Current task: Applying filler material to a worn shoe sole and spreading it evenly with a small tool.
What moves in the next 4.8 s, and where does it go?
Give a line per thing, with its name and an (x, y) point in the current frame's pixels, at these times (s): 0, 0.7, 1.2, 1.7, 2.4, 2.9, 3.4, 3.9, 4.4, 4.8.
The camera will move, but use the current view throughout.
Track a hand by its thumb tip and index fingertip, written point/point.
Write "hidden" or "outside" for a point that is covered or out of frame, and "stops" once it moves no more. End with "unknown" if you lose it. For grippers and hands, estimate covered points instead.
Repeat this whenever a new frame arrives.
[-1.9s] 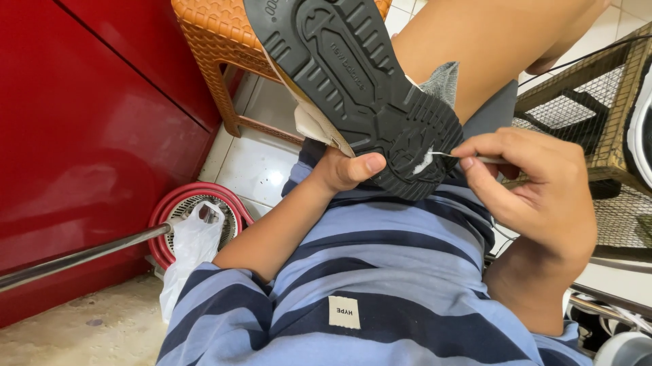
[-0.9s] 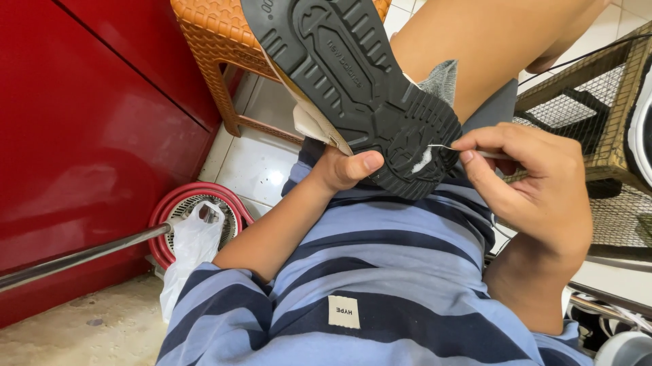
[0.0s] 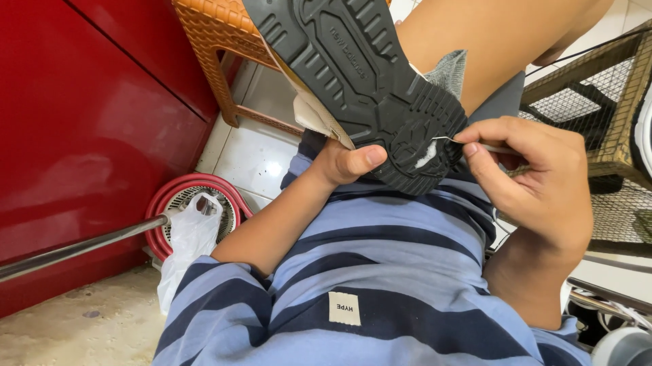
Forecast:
black-soled sneaker: (352, 71) (354, 72) (351, 71) (353, 80) (347, 86) stops
thin metal spatula tool: (477, 145) (479, 149) (484, 148) (489, 152) (491, 162) (494, 166) (495, 167) (494, 163) (493, 166) (495, 160)
left hand: (382, 150)/(386, 99) (384, 150)/(387, 101) (380, 150)/(384, 100) (374, 149)/(378, 99) (364, 149)/(379, 103) (360, 150)/(381, 103) (359, 151)/(379, 103) (360, 150)/(379, 103) (360, 149)/(377, 107) (364, 153)/(380, 109)
right hand: (473, 140)/(463, 145) (475, 140)/(465, 147) (479, 141)/(470, 149) (482, 150)/(473, 156) (479, 161)/(470, 158) stops

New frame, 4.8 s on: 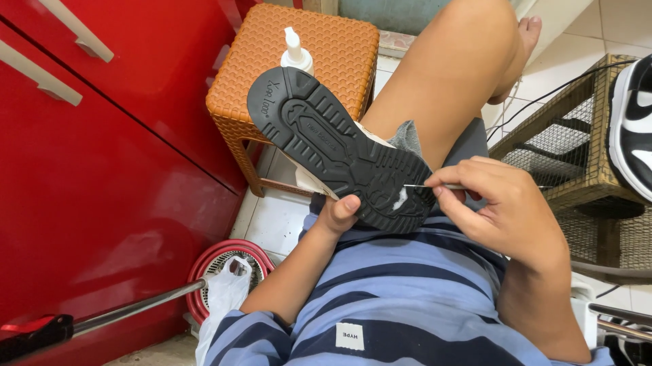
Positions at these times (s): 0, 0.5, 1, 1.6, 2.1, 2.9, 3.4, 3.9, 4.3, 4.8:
thin metal spatula tool: (447, 187) (446, 189) (445, 191) (445, 187) (443, 190) (445, 191) (443, 185) (442, 184) (439, 194) (435, 197)
right hand: (438, 189)/(428, 191) (436, 190)/(427, 190) (435, 190)/(426, 191) (436, 187)/(426, 187) (434, 189)/(425, 190) (435, 193)/(426, 193) (433, 190)/(425, 188) (433, 189)/(425, 189) (431, 197)/(422, 197) (427, 199)/(418, 200)

